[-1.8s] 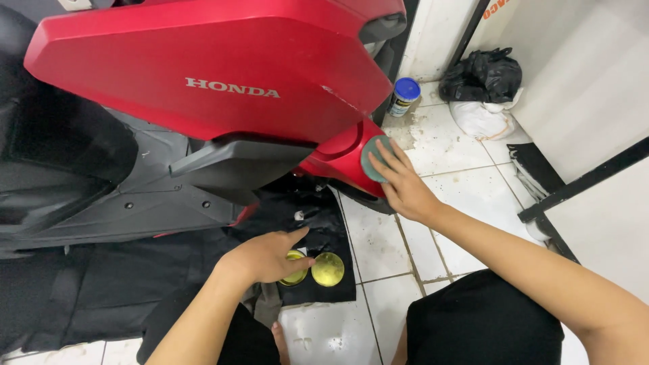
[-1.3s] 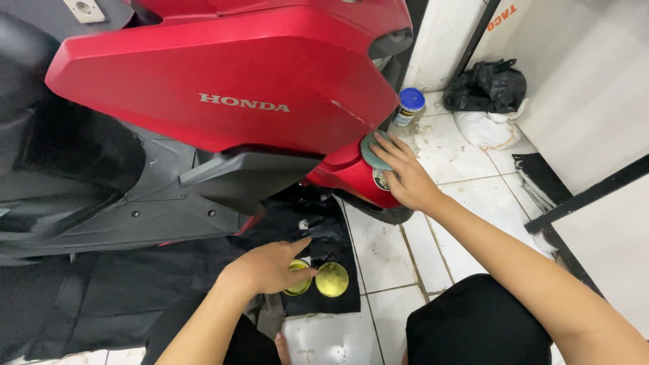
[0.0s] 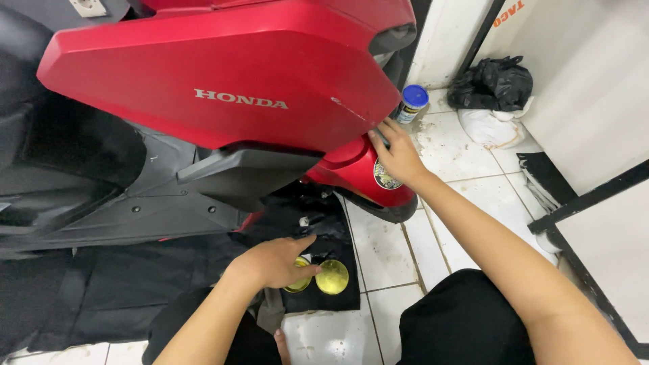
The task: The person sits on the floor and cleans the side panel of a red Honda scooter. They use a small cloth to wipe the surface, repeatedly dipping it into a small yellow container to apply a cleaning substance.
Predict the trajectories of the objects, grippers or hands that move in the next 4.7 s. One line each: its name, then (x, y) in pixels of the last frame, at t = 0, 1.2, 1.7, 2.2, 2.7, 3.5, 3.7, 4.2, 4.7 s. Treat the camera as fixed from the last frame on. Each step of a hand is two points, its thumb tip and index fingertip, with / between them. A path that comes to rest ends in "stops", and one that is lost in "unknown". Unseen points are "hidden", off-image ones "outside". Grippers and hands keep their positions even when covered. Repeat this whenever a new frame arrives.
right hand: (366, 130)/(363, 117) (387, 155)/(375, 140) (386, 163)/(374, 144) (387, 160)/(376, 141) (388, 144)/(374, 127) (385, 140)/(376, 133) (390, 155)/(382, 151) (381, 136)/(370, 131) (393, 149)/(382, 140)

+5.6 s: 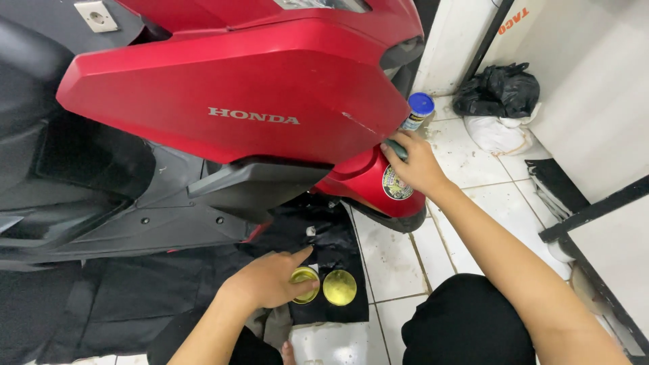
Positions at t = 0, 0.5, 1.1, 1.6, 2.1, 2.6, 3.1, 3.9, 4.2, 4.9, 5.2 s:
round grey-green sponge pad: (396, 148) (397, 147) (404, 146) (400, 148) (397, 142) (397, 135) (398, 147) (399, 139) (400, 140) (406, 149) (400, 153)
right hand: (385, 145)/(381, 137) (382, 144)/(381, 140) (391, 140)/(390, 140) (390, 143)/(392, 144) (389, 140)/(392, 142) (387, 133)/(383, 128) (387, 142)/(390, 144) (389, 135)/(389, 136) (389, 136)/(388, 137) (393, 144)/(391, 144) (387, 150)/(385, 150)

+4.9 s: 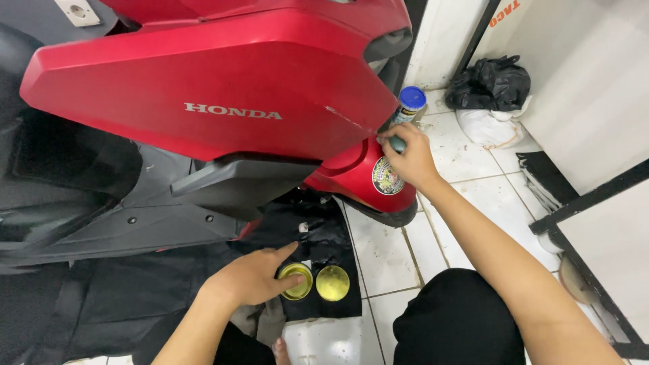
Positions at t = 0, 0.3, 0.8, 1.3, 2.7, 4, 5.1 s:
round grey-green sponge pad: (396, 144) (390, 148) (402, 147) (394, 162) (383, 173) (355, 176) (379, 164)
right hand: (383, 139)/(381, 139) (377, 145)/(374, 145) (393, 145)/(392, 143) (382, 158)/(380, 157) (371, 168)/(369, 167) (348, 174)/(348, 166) (369, 163)/(369, 154)

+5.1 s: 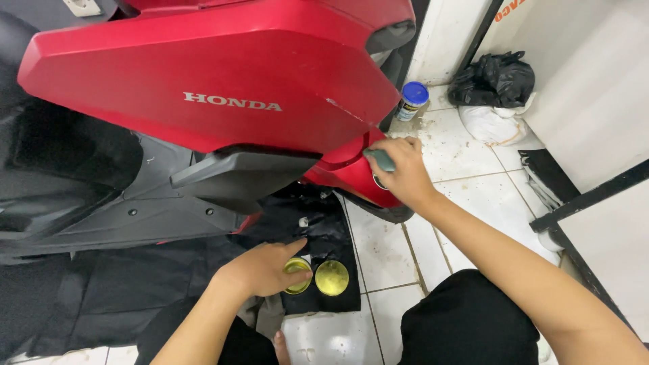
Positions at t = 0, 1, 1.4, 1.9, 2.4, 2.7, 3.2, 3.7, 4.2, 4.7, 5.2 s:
round grey-green sponge pad: (381, 159) (363, 164) (357, 176) (376, 169) (394, 161) (391, 161) (393, 161) (400, 146) (394, 141) (392, 126) (400, 133)
right hand: (371, 158)/(370, 149) (356, 163)/(351, 158) (353, 177)/(349, 173) (354, 187)/(348, 185) (384, 158)/(382, 151) (380, 156)/(379, 151) (379, 157)/(375, 152) (388, 142)/(382, 137) (381, 134)/(378, 135) (379, 122)/(372, 111) (386, 130)/(384, 124)

